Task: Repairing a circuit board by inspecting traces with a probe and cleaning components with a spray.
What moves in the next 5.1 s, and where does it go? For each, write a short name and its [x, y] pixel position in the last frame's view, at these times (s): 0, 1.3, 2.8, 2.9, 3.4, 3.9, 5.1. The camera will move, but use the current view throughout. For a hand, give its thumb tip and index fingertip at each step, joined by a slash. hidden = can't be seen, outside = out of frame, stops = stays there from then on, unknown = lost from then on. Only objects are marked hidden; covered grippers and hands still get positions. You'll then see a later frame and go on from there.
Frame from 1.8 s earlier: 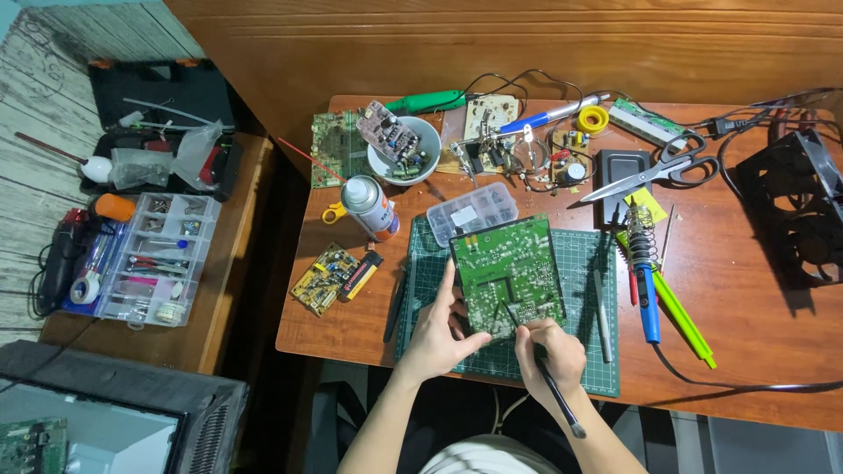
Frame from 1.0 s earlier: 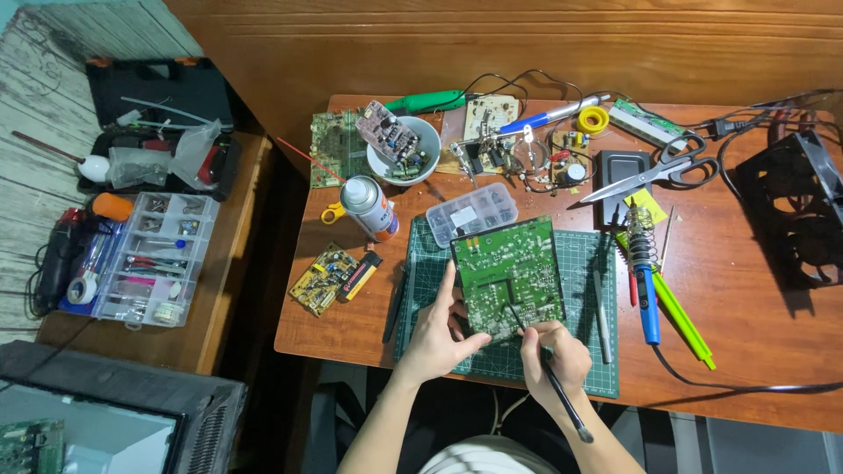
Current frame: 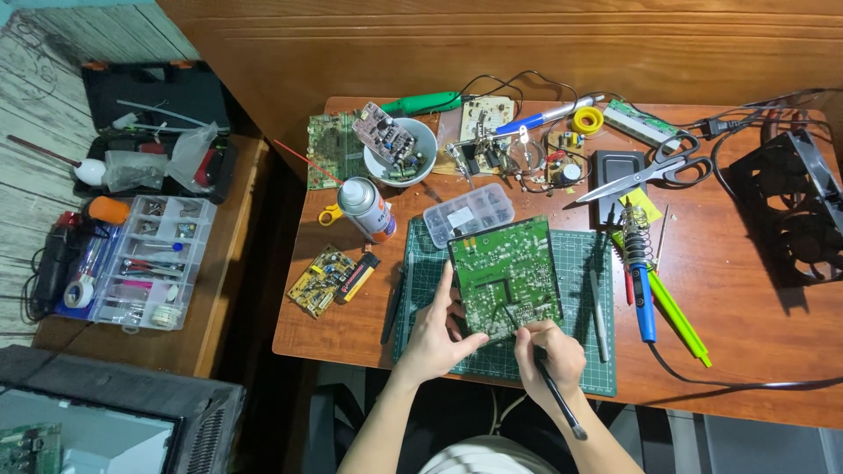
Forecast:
thin black probe with brush end: [544, 371] [570, 337] [550, 350] [543, 346] stops
right hand: [523, 331]/[531, 350] [571, 340]/[627, 329] [547, 343]/[531, 342] [538, 343]/[524, 337] [534, 344]/[518, 346] [533, 343]/[519, 330] [535, 347]/[515, 338]

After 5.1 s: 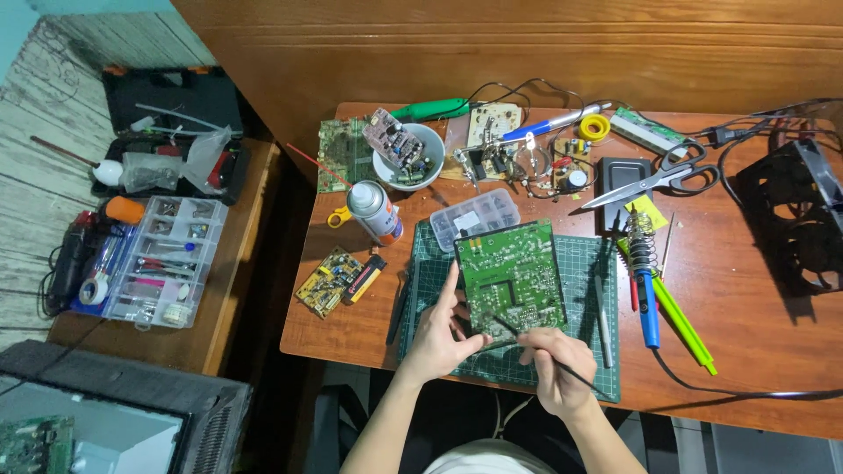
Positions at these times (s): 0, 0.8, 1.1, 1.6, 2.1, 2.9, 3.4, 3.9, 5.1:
large green circuit board: [511, 283] [495, 272] [472, 270] [504, 279] [511, 277] [506, 277] [503, 276] [503, 282] [497, 287]
thin black probe with brush end: [545, 353] [596, 340] [579, 343] [600, 314] [590, 286] [576, 277] [583, 285] [581, 296] [587, 305]
left hand: [492, 338]/[453, 262] [488, 336]/[432, 263] [492, 335]/[411, 276] [441, 305]/[438, 308] [467, 320]/[449, 331] [467, 323]/[446, 333] [471, 331]/[440, 347] [494, 222]/[486, 200] [419, 248]/[409, 240]
right hand: [540, 350]/[520, 341] [590, 352]/[572, 336] [551, 317]/[568, 326] [560, 300]/[588, 309] [563, 278]/[581, 292] [558, 279]/[566, 285] [553, 281]/[569, 292] [554, 297]/[568, 300] [573, 317]/[566, 312]

